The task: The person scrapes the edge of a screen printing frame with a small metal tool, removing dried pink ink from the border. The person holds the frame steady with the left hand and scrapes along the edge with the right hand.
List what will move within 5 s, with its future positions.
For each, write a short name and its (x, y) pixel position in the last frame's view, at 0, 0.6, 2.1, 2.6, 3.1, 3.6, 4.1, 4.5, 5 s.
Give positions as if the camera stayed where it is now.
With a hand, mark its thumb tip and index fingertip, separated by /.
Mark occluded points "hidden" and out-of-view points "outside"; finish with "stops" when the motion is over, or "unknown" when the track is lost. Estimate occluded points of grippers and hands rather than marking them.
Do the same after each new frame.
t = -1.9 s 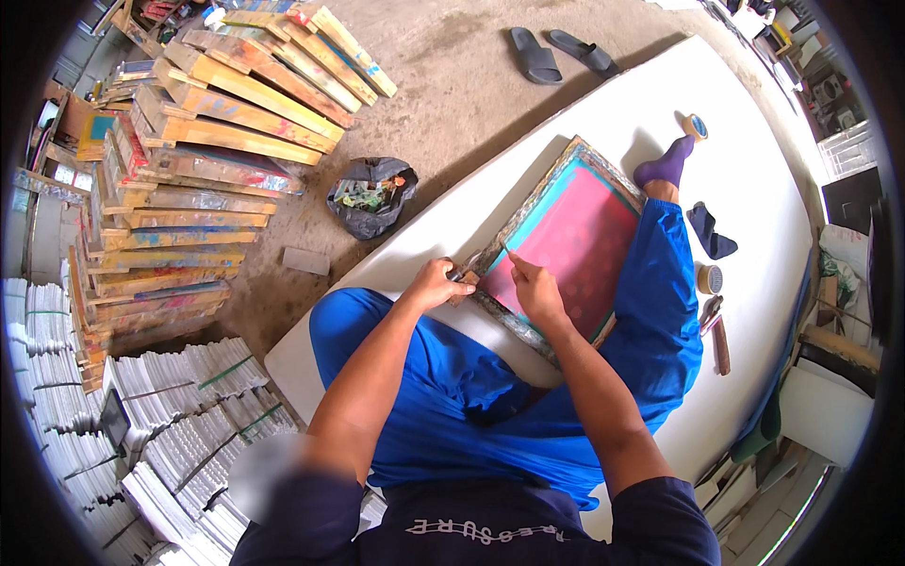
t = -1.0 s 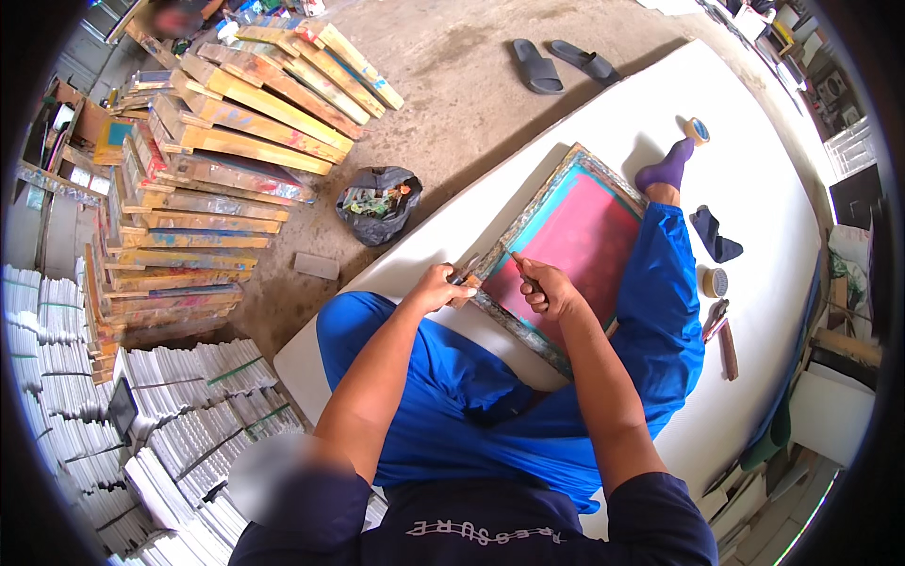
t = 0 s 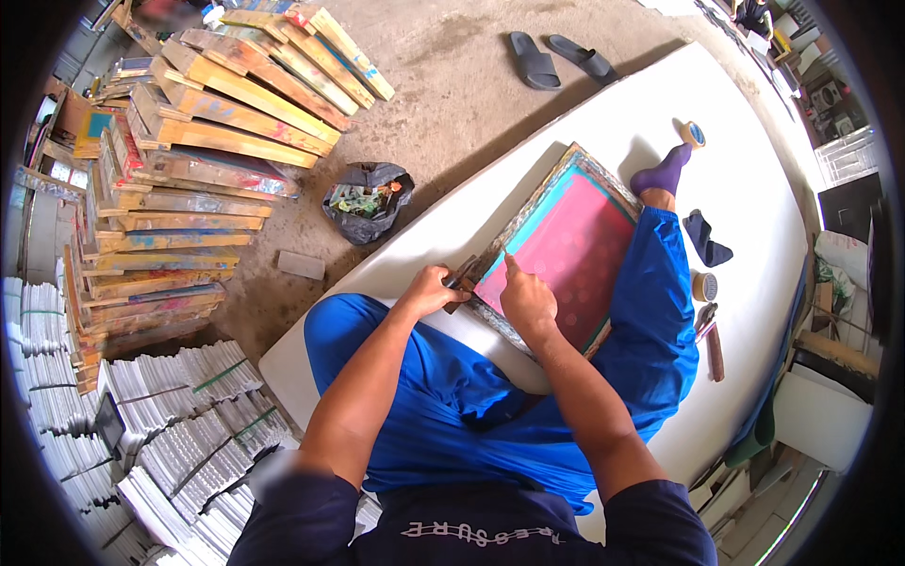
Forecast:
right hand: (512, 277)/(510, 260) (513, 268)/(511, 251) (522, 267)/(518, 255) (522, 266)/(516, 250) (517, 265)/(517, 251) (522, 266)/(519, 252) (517, 265)/(516, 249) stops

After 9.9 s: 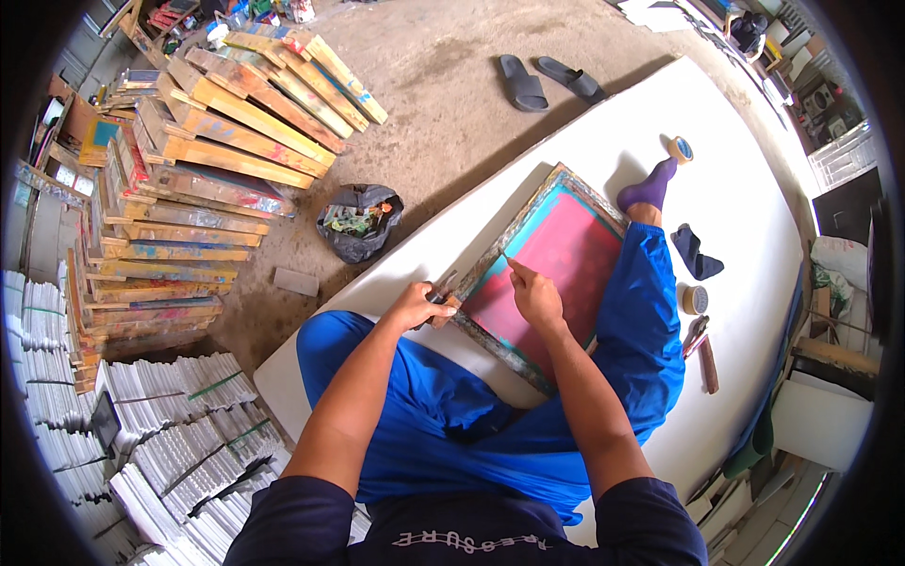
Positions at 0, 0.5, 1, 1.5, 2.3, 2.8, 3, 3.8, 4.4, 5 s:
small thin screwdriver: (511, 265) (508, 264) (515, 261) (498, 282) (502, 274) stops
dark metal pliers: (440, 289) (444, 293) (441, 290) (446, 255) (472, 240) (476, 240) (478, 242) (467, 271) stops
left hand: (453, 313)/(445, 301) (453, 314)/(445, 304) (452, 311)/(445, 300) (463, 266)/(451, 270) (481, 255)/(473, 256) (483, 256)/(475, 256) (486, 255)/(478, 256) (476, 288)/(468, 278) stops
right hand: (514, 275)/(512, 261) (509, 277)/(508, 265) (519, 271)/(518, 259) (505, 299)/(500, 282) (508, 294)/(505, 276) (505, 285)/(504, 269) (504, 285)/(504, 269) (504, 291)/(505, 270) (505, 281)/(507, 269) (503, 284)/(507, 271)

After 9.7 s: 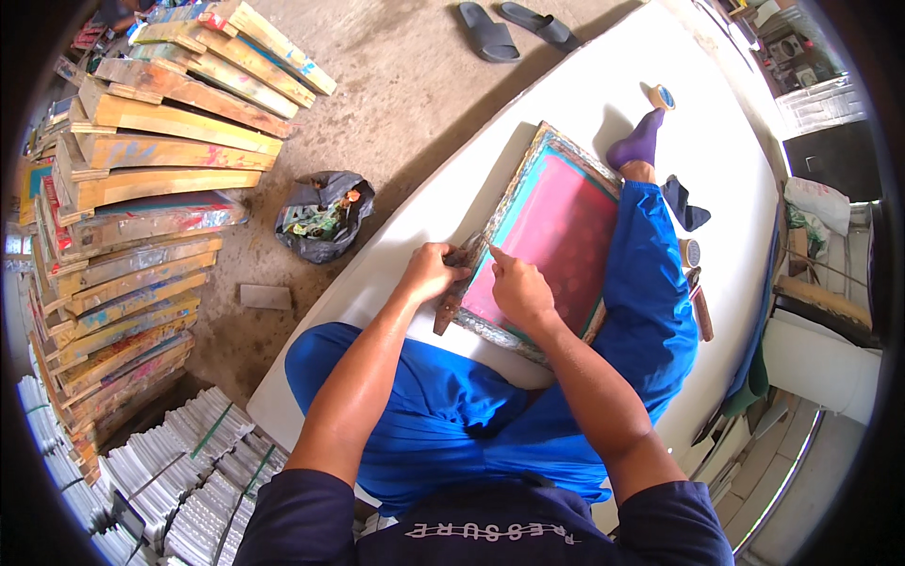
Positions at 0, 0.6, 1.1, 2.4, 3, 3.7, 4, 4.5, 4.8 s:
small thin screwdriver: (493, 250) (493, 249) (491, 244) (490, 258) (492, 252) (522, 229) (522, 262) (511, 265) (503, 270)
dark metal pliers: (460, 252) (459, 250) (453, 247) (431, 250) (434, 264) (441, 239) (459, 222) (459, 221) (444, 212)
left hand: (467, 271)/(460, 256) (464, 270)/(459, 258) (463, 269)/(456, 257) (447, 266)/(436, 264) (453, 288)/(435, 272) (454, 250)/(443, 254) (467, 233)/(456, 232) (463, 231)/(448, 224) (447, 225)/(436, 222)
right hand: (501, 266)/(496, 248) (497, 261)/(494, 244) (496, 255)/(494, 236) (492, 269)/(490, 251) (492, 257)/(495, 258) (513, 221)/(515, 221) (520, 269)/(522, 266) (511, 275)/(513, 272) (503, 284)/(510, 281)

